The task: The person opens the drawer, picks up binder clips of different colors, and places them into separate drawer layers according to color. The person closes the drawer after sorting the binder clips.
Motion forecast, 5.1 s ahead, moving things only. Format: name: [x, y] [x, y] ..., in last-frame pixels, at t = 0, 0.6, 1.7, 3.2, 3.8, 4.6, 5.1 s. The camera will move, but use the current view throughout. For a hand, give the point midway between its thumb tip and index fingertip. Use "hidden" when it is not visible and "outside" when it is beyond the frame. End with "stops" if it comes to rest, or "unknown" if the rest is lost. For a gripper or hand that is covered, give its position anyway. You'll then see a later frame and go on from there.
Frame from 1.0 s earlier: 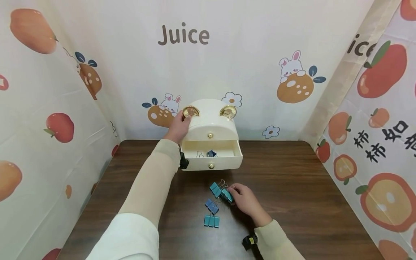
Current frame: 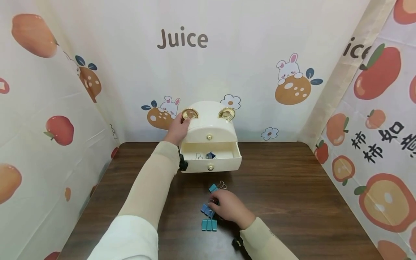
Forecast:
blue binder clip: [207, 211] [209, 201] [221, 148] [214, 155] stops
right hand: [208, 206] [212, 194] [225, 145] [221, 150] [214, 147] [226, 157] [214, 175]

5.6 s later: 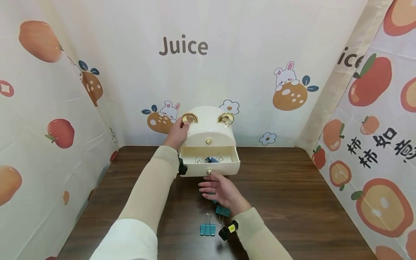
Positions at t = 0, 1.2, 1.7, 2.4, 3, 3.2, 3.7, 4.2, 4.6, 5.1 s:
cream rectangular drawer with gold knob: [209, 167] [208, 161] [207, 155] stops
right hand: [207, 176] [203, 166] [202, 158] [203, 157] [205, 157] [205, 153] [206, 145] stops

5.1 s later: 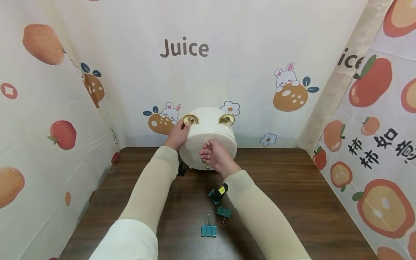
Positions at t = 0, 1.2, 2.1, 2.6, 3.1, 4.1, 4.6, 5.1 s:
cream arched drawer with gold knob: [209, 142] [210, 153] stops
right hand: [205, 145] [207, 161] [215, 175] [227, 187] [223, 210] [222, 209] [224, 207] [227, 201]

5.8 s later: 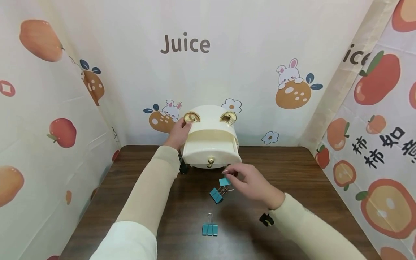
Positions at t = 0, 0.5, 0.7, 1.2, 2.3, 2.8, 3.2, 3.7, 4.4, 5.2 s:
teal binder clip: [225, 182] [215, 149] [213, 141] [203, 139] [197, 149] stops
right hand: [225, 178] [216, 142] [213, 132] [203, 132] [203, 138] [205, 134] [219, 138] [225, 164] [222, 180] [216, 195]

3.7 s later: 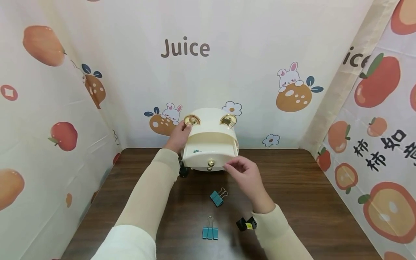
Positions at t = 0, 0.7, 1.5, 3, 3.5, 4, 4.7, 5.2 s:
teal binder clip: [216, 199] [216, 199] [219, 203] [222, 199] [224, 192] [227, 164] [216, 141] [208, 146]
right hand: [225, 166] [222, 183] [216, 198] [227, 189] [228, 184] [236, 157] [223, 135] [212, 142]

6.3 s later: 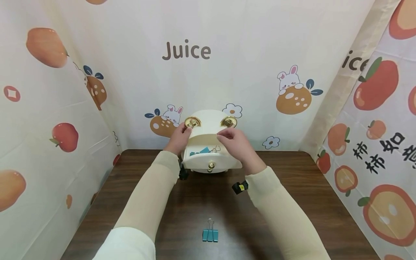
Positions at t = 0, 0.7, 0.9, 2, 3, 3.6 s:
right hand: [217, 136] [221, 150] [221, 162] [211, 210] [208, 234] [208, 235]

